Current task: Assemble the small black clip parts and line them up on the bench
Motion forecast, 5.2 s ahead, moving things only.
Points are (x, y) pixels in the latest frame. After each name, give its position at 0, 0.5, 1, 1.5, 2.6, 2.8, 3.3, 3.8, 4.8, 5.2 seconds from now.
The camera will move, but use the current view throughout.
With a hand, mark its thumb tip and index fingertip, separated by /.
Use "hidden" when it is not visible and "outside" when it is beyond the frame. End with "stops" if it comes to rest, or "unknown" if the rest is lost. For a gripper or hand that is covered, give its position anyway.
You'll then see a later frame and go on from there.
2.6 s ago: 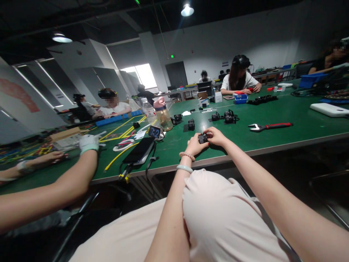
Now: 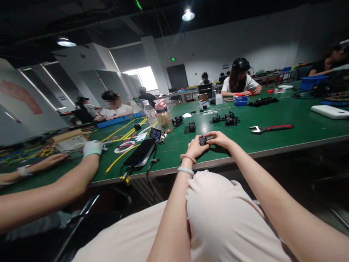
right hand: (208, 143)/(205, 137) (208, 141)/(205, 137) (206, 137)/(206, 140) (207, 134)/(207, 140) (208, 133)/(206, 137) (207, 136)/(206, 138) (207, 135)/(209, 141) (207, 135)/(208, 141) (214, 128)/(208, 135) (213, 129)/(207, 136)

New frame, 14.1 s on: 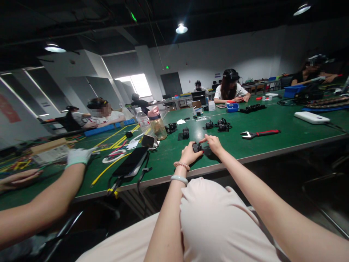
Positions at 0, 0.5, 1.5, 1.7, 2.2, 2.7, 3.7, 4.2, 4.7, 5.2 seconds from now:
right hand: (206, 135)/(200, 141) (205, 135)/(200, 142) (205, 136)/(200, 143) (205, 136)/(200, 143) (201, 140)/(200, 144) (202, 150)/(199, 143) (201, 147)/(198, 142) (201, 146)/(197, 142) (199, 143)/(198, 143) (199, 142)/(199, 143)

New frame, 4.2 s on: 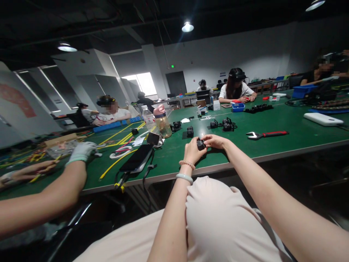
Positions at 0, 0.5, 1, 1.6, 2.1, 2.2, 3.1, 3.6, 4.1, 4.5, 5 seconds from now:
right hand: (205, 144)/(202, 140) (204, 141)/(203, 142) (204, 140)/(204, 141) (203, 139)/(203, 141) (206, 132)/(205, 138) (207, 130)/(205, 137) (207, 138)/(204, 136) (207, 143)/(205, 140) stops

